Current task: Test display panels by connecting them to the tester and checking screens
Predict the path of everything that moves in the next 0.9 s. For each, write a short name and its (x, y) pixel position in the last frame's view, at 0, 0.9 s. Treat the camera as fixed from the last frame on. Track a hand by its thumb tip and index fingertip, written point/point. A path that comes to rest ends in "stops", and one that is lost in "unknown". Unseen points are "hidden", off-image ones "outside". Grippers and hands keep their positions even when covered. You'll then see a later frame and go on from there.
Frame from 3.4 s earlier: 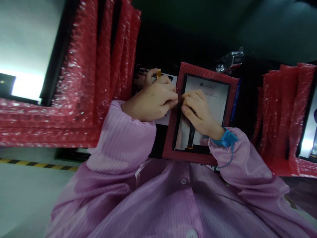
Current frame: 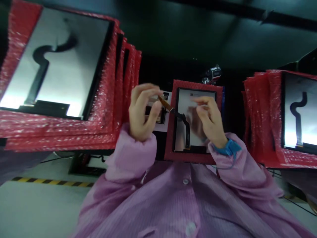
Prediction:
left hand: (159, 106)/(163, 100) (163, 123)/(164, 113)
right hand: (198, 109)/(194, 105) (213, 144)/(213, 135)

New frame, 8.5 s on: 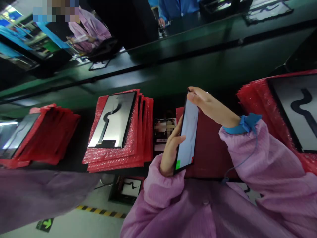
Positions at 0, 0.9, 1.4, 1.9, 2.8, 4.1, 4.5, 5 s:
display panel with silver back: (188, 130) (191, 131) (200, 133) (206, 135) (201, 132) stops
black S-shaped flex cable: hidden hidden hidden (189, 136) (197, 144) (197, 147) (197, 146) (196, 141)
amber tester ribbon cable: hidden hidden hidden (173, 119) (177, 124) (179, 128) (178, 128) (176, 123)
left hand: (183, 135)/(185, 118) (173, 143)/(174, 134) (189, 153)/(185, 139) (181, 148)/(182, 136) (179, 123)/(179, 124) (178, 127)/(177, 130) (179, 124)/(177, 129) (175, 122)/(174, 121)
right hand: (186, 95)/(185, 88) (187, 98)/(189, 97) unknown

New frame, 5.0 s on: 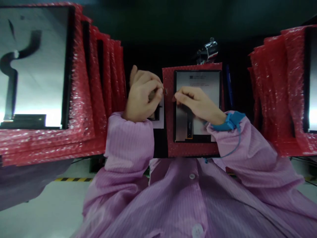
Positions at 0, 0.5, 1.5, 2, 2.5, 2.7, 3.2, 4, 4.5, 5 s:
black S-shaped flex cable: (190, 118) (186, 105) (183, 106) (190, 99) (186, 96) (191, 98) (187, 106) (184, 111) (185, 103) (184, 103)
amber tester ribbon cable: (163, 91) (154, 72) stops
left hand: (162, 88)/(160, 87) (186, 140)/(188, 136) (185, 138)/(187, 138) (188, 145)/(187, 138) (180, 140)/(182, 135) (189, 144)/(190, 137) (190, 146)/(191, 141) (189, 146)/(189, 136) (189, 144)/(190, 137) (189, 138)/(188, 138)
right hand: (172, 93)/(178, 104) (188, 98)/(189, 88) (186, 119)/(183, 115) (187, 118)/(185, 110) (187, 121)/(182, 114) (190, 121)/(189, 113) (190, 127)/(185, 118) (190, 126)/(185, 121) (197, 137)/(187, 127) (198, 145)/(188, 133)

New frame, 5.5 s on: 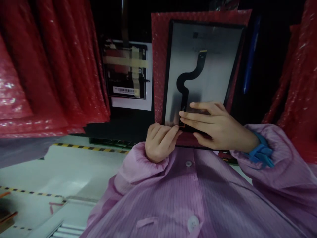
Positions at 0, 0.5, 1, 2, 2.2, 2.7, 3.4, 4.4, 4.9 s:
black S-shaped flex cable: (182, 80) (182, 79) (182, 79) (179, 84) (176, 84) (183, 107) (181, 106) stops
amber tester ribbon cable: (125, 21) (125, 21) (125, 21) outside outside outside (153, 62) stops
left hand: (179, 130)/(180, 128) (177, 130)/(181, 129) (177, 131)/(183, 124) (135, 27)/outside (128, 9)/outside outside (155, 64)/(155, 73) (159, 66)/(154, 71) (163, 65)/(153, 70)
right hand: (194, 130)/(181, 119) (195, 129)/(177, 121) (196, 128)/(178, 120) (191, 75)/(190, 44) (183, 79)/(187, 37) (172, 70)/(166, 83) (165, 71)/(171, 81) (164, 71)/(169, 81) (163, 71)/(168, 81)

